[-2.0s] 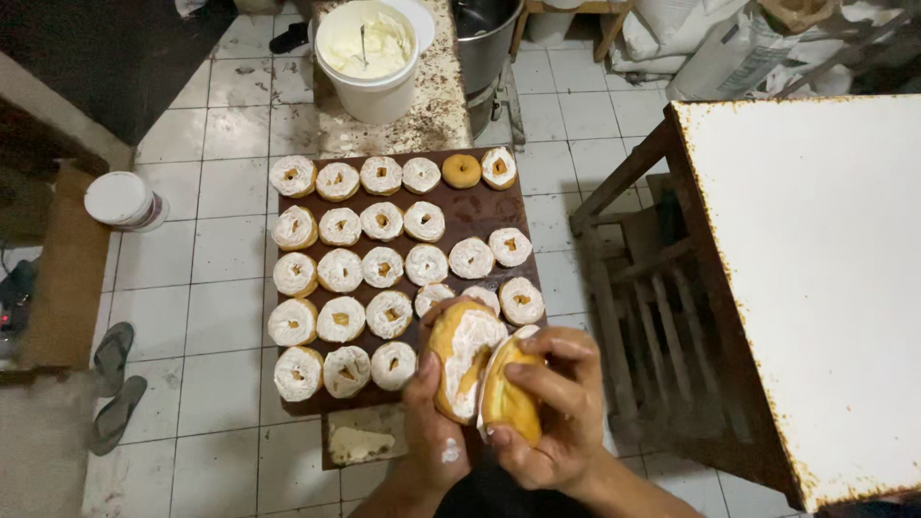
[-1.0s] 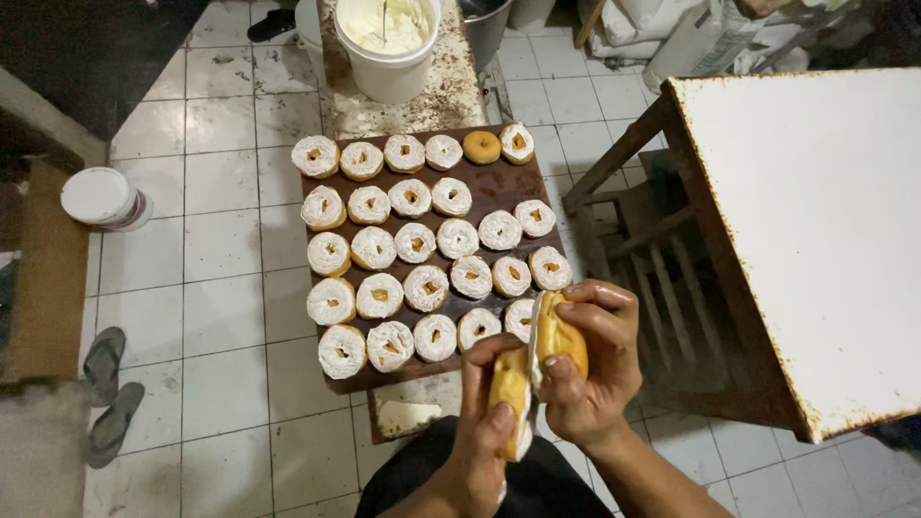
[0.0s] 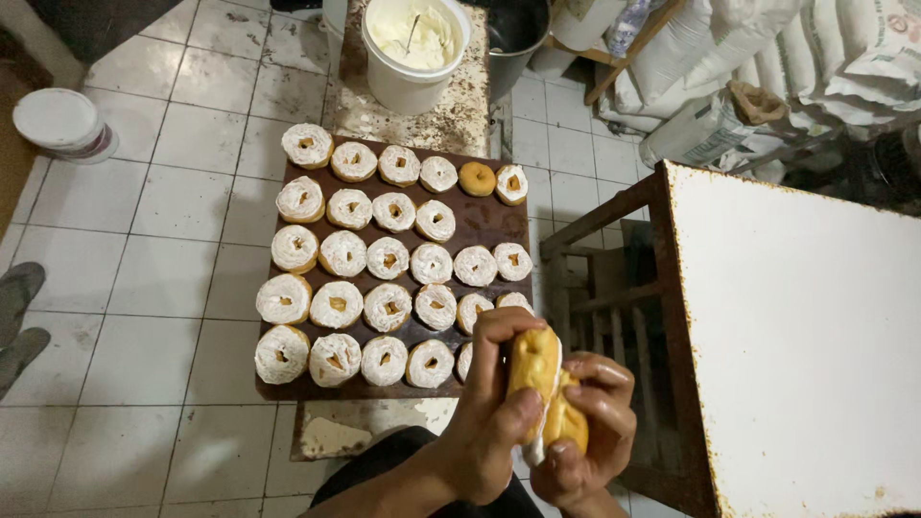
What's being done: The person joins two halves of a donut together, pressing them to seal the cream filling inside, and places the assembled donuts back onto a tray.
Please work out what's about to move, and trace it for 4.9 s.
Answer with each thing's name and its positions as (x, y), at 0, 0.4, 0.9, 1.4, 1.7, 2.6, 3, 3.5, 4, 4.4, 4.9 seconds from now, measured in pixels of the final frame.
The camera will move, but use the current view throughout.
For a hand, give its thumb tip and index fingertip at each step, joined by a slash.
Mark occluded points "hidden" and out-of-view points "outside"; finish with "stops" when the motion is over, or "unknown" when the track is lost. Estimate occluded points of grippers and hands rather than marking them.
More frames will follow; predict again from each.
cream-topped donut: (534, 381) (509, 386) (509, 405) (497, 409) (490, 396) (437, 382) (491, 377) (537, 387) (605, 435) (610, 432) (542, 413)
cream-topped donut: (564, 417) (588, 367) (584, 356) (570, 337) (546, 341) (494, 383) (528, 402) (564, 440) (605, 422) (637, 408) (566, 391)
left hand: (527, 401)/(532, 334) (503, 381)/(522, 328) (477, 370)/(509, 346) (436, 366)/(482, 342) (440, 375)/(479, 327) (436, 394)/(456, 334) (482, 388)/(485, 326) (500, 419)/(493, 355) (543, 483)/(530, 407) (567, 490)/(553, 413) (521, 404)/(510, 349)
right hand: (571, 432)/(585, 383) (593, 384)/(604, 339) (556, 387)/(592, 360) (556, 368)/(553, 365) (537, 373)/(557, 320) (495, 391)/(510, 342) (538, 427)/(548, 371) (574, 469)/(582, 412) (609, 475)/(604, 418) (630, 437)/(616, 383) (575, 388)/(560, 361)

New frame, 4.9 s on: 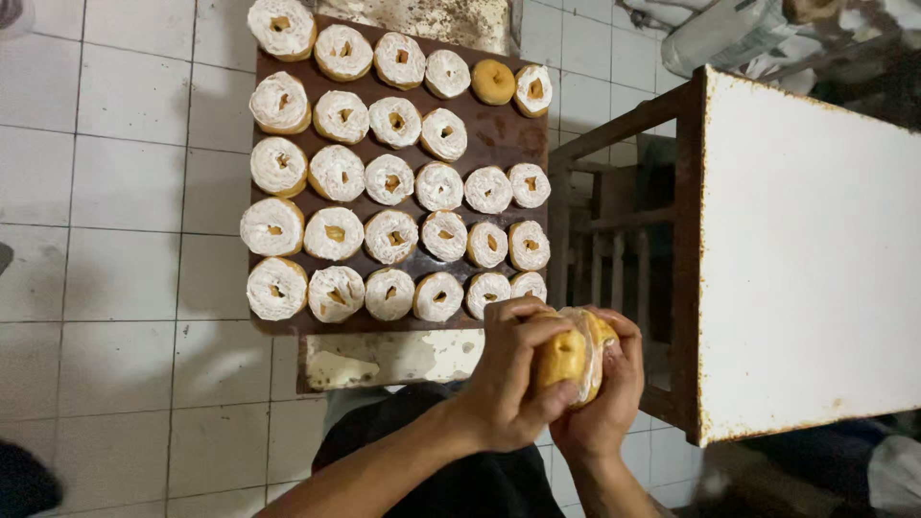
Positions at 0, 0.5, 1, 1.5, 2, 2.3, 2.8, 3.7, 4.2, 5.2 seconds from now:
cream-topped donut: (564, 363) (434, 354) (484, 294) (524, 168) stops
cream-topped donut: (599, 350) (530, 181) (485, 167) stops
golden-brown ring donut: (492, 82) (492, 82) (492, 82) (492, 82) (503, 96) (511, 101) (452, 207) outside outside outside
thick cream-topped donut: (532, 89) (532, 89) (532, 89) (532, 89) (532, 89) (536, 101) (610, 126) outside outside outside
left hand: (568, 379)/(560, 320) (447, 302)/(444, 291) (483, 252)/(485, 244) (537, 117)/(524, 108) (497, 90)/(490, 64) (516, 100)/(501, 86) (431, 195)/(448, 182) outside/(323, 480) outside outside/(266, 461)
right hand: (619, 356)/(600, 322) (559, 132)/(525, 147) (545, 131)/(533, 125) (572, 145)/(554, 147) (547, 139)/(558, 96) (534, 139)/(538, 96) (631, 152)/(606, 116) outside/(366, 498) outside/(433, 480) outside/(390, 495)

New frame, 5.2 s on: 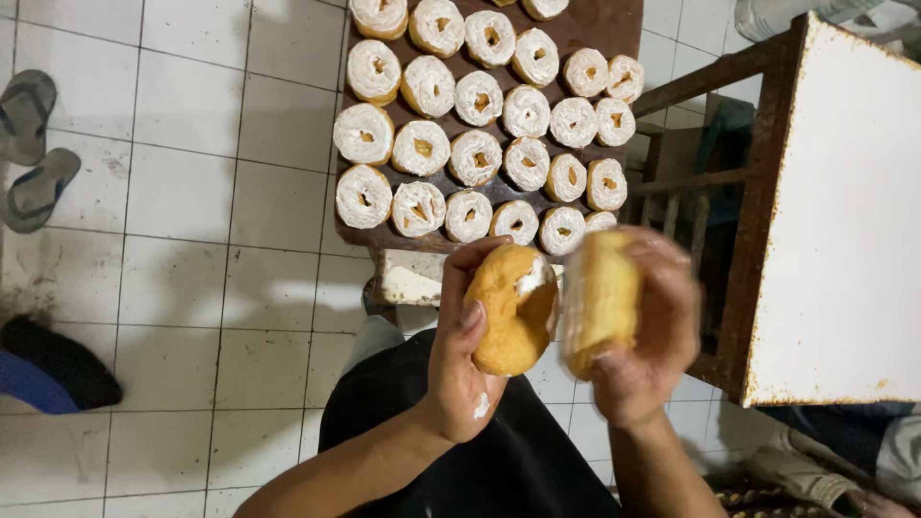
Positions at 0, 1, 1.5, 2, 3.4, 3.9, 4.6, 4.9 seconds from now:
golden-brown ring donut: (512, 308) (502, 276) (563, 305) (569, 381) (466, 386) (568, 406) (843, 309) (868, 303)
thick cream-topped donut: (602, 304) (627, 319) (674, 348) (809, 486) outside (725, 474) outside outside
left hand: (475, 311)/(496, 243) (475, 281)/(507, 238) (535, 325)/(552, 240) (544, 390)/(558, 298) (445, 399)/(491, 331) (555, 401)/(557, 310) (805, 303)/(786, 241) (824, 299)/(805, 249)
right hand: (602, 348)/(639, 263) (517, 364)/(551, 294) (597, 354)/(612, 281) (670, 394)/(695, 307) (499, 475)/(527, 406) (624, 374)/(638, 297) (875, 295)/(863, 229) (876, 306)/(866, 250)

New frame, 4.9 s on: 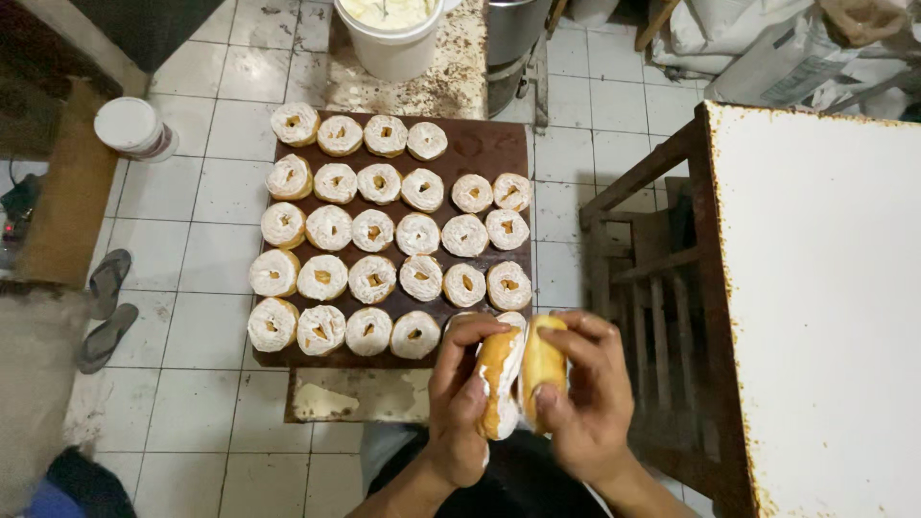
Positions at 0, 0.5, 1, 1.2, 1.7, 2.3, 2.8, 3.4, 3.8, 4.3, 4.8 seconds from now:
golden-brown ring donut: (499, 380) (518, 417) (403, 425) (357, 429) (264, 473) (281, 402) (267, 472) (234, 419) (270, 411) (310, 358) (366, 338)
thick cream-topped donut: (544, 370) (550, 354) (399, 433) (380, 424) (304, 414) (294, 477) (302, 441) (249, 459) (268, 393) (285, 423) (352, 385)
left hand: (479, 381)/(500, 333) (518, 390)/(528, 343) (360, 401)/(416, 356) (312, 424)/(368, 374) (231, 480)/(277, 422) (270, 412)/(299, 372) (271, 444)/(303, 406) (195, 413)/(258, 371) (229, 394)/(288, 356) (253, 361)/(312, 338) (320, 340)/(371, 321)
right hand: (539, 382)/(547, 328) (537, 384)/(558, 327) (374, 497)/(381, 433) (363, 442)/(387, 383) (295, 441)/(333, 378) outside/(331, 446) (302, 485)/(343, 415) (230, 473)/(262, 415) (253, 402)/(274, 353) (241, 466)/(242, 415) (320, 434)/(309, 383)

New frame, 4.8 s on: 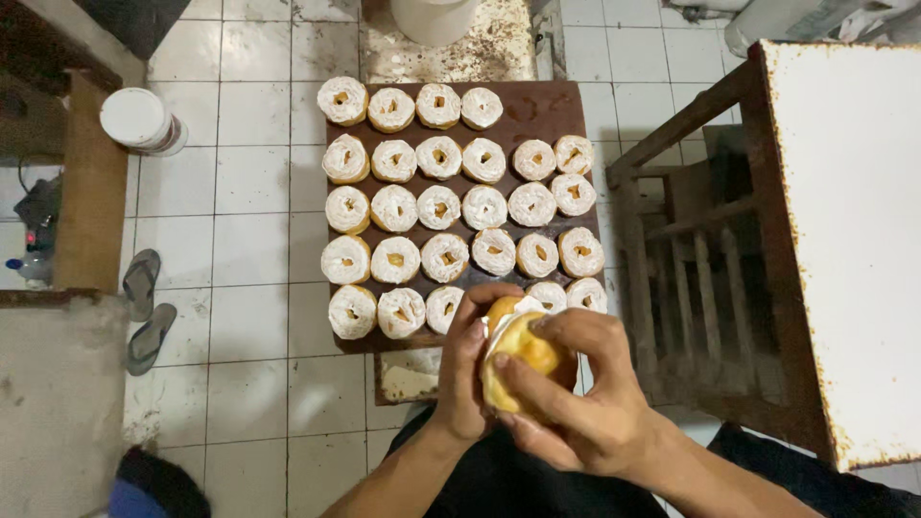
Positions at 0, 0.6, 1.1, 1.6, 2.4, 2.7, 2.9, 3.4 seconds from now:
golden-brown ring donut: (511, 314) (530, 333) (548, 350) (522, 321) (534, 249) (576, 133) (563, 118) (547, 130)
thick cream-topped donut: (527, 363) (587, 349) (586, 349) (629, 207) (521, 135) stops
left hand: (480, 320)/(515, 296) (533, 333)/(561, 302) (541, 351)/(541, 307) (467, 284)/(514, 277) (510, 202)/(524, 206) (566, 107)/(569, 113) (567, 106)/(542, 103) (354, 277)/(330, 265)
right hand: (513, 415)/(508, 366) (578, 390)/(587, 338) (606, 331)/(591, 301) (673, 163)/(615, 182) (586, 85)/(570, 90) (624, 109)/(593, 118) (597, 105)/(583, 113) (594, 159)/(579, 168)

